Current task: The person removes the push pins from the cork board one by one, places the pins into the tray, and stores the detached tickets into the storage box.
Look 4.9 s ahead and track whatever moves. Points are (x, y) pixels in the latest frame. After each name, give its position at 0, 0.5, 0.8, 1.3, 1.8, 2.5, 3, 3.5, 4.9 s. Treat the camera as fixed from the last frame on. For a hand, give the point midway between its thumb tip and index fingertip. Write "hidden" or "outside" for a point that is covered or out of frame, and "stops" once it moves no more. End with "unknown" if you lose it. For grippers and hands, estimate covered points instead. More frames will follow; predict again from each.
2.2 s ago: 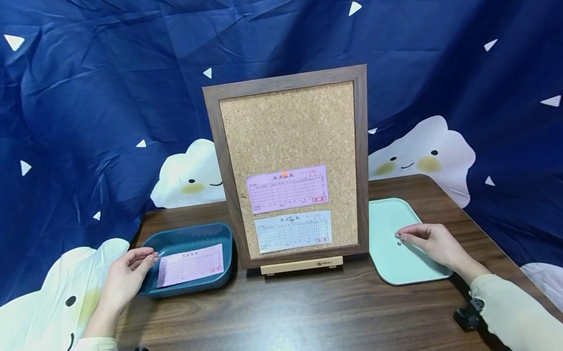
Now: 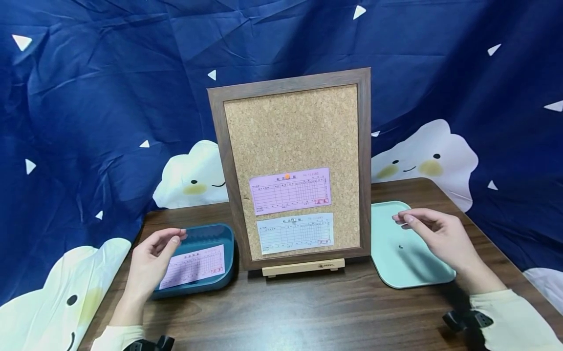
left hand: (187, 233) (195, 229) (198, 228) (205, 226) (212, 224) (221, 219) (225, 217) (230, 213) (245, 200)
right hand: (408, 217) (401, 216) (399, 215) (395, 213) (391, 212) (379, 209) (372, 208) (361, 204) (337, 199)

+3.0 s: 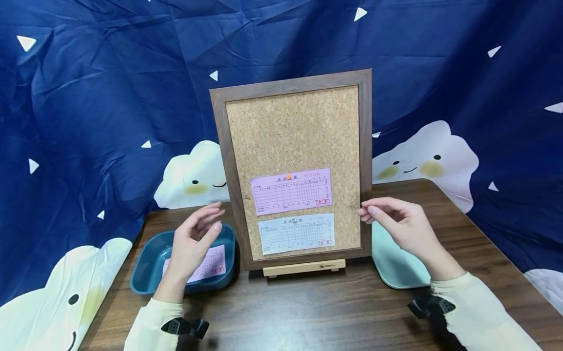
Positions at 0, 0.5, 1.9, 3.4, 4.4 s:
left hand: (226, 217) (232, 213) (247, 200) (260, 186) (261, 184)
right hand: (373, 209) (362, 205) (338, 199) (313, 187) (311, 186)

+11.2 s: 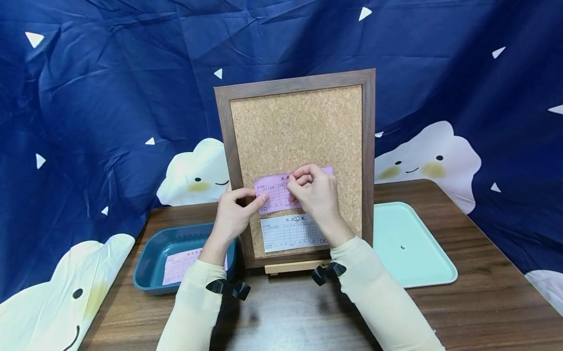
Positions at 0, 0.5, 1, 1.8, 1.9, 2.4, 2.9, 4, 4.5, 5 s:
right hand: (298, 178) (298, 178) (299, 178) (299, 180) (299, 180) (299, 181) (301, 181) (305, 184) (309, 183) (311, 183)

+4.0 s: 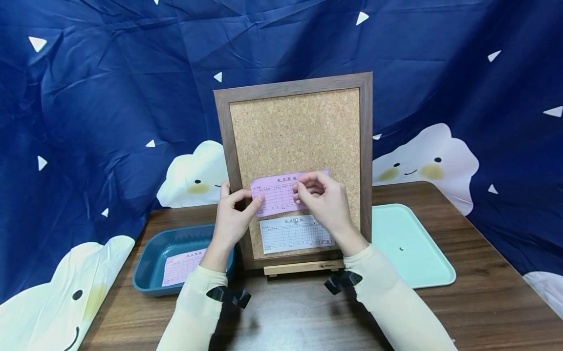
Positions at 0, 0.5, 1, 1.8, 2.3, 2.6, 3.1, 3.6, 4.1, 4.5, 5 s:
pink paper ticket: (291, 194) (288, 194) (284, 194) (277, 192) (272, 193) (270, 193) (266, 193) (261, 194) (255, 194) (252, 193) (250, 192)
left hand: (268, 199) (265, 199) (262, 199) (254, 199) (250, 199) (247, 201) (244, 198) (239, 198) (231, 195) stops
right hand: (304, 185) (307, 184) (309, 185) (313, 185) (314, 187) (314, 187) (317, 187) (323, 188) (325, 189) (328, 189) (332, 190)

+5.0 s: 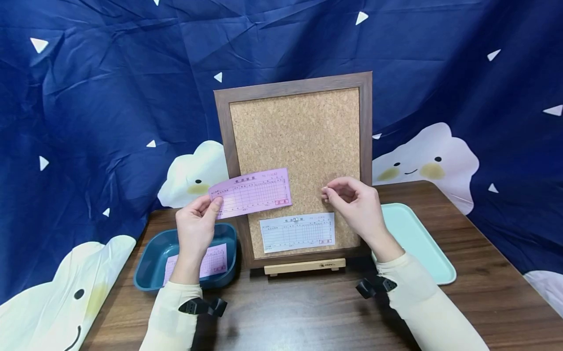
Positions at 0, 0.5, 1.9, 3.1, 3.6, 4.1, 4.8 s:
pink paper ticket: (250, 192) (248, 194) (237, 197) (228, 202) (223, 204) (218, 206) (211, 209)
left hand: (227, 196) (224, 198) (213, 201) (203, 208) (198, 211) (193, 212) (187, 214)
right hand: (332, 189) (337, 190) (352, 192) (368, 198) (374, 198) (377, 200) (388, 202)

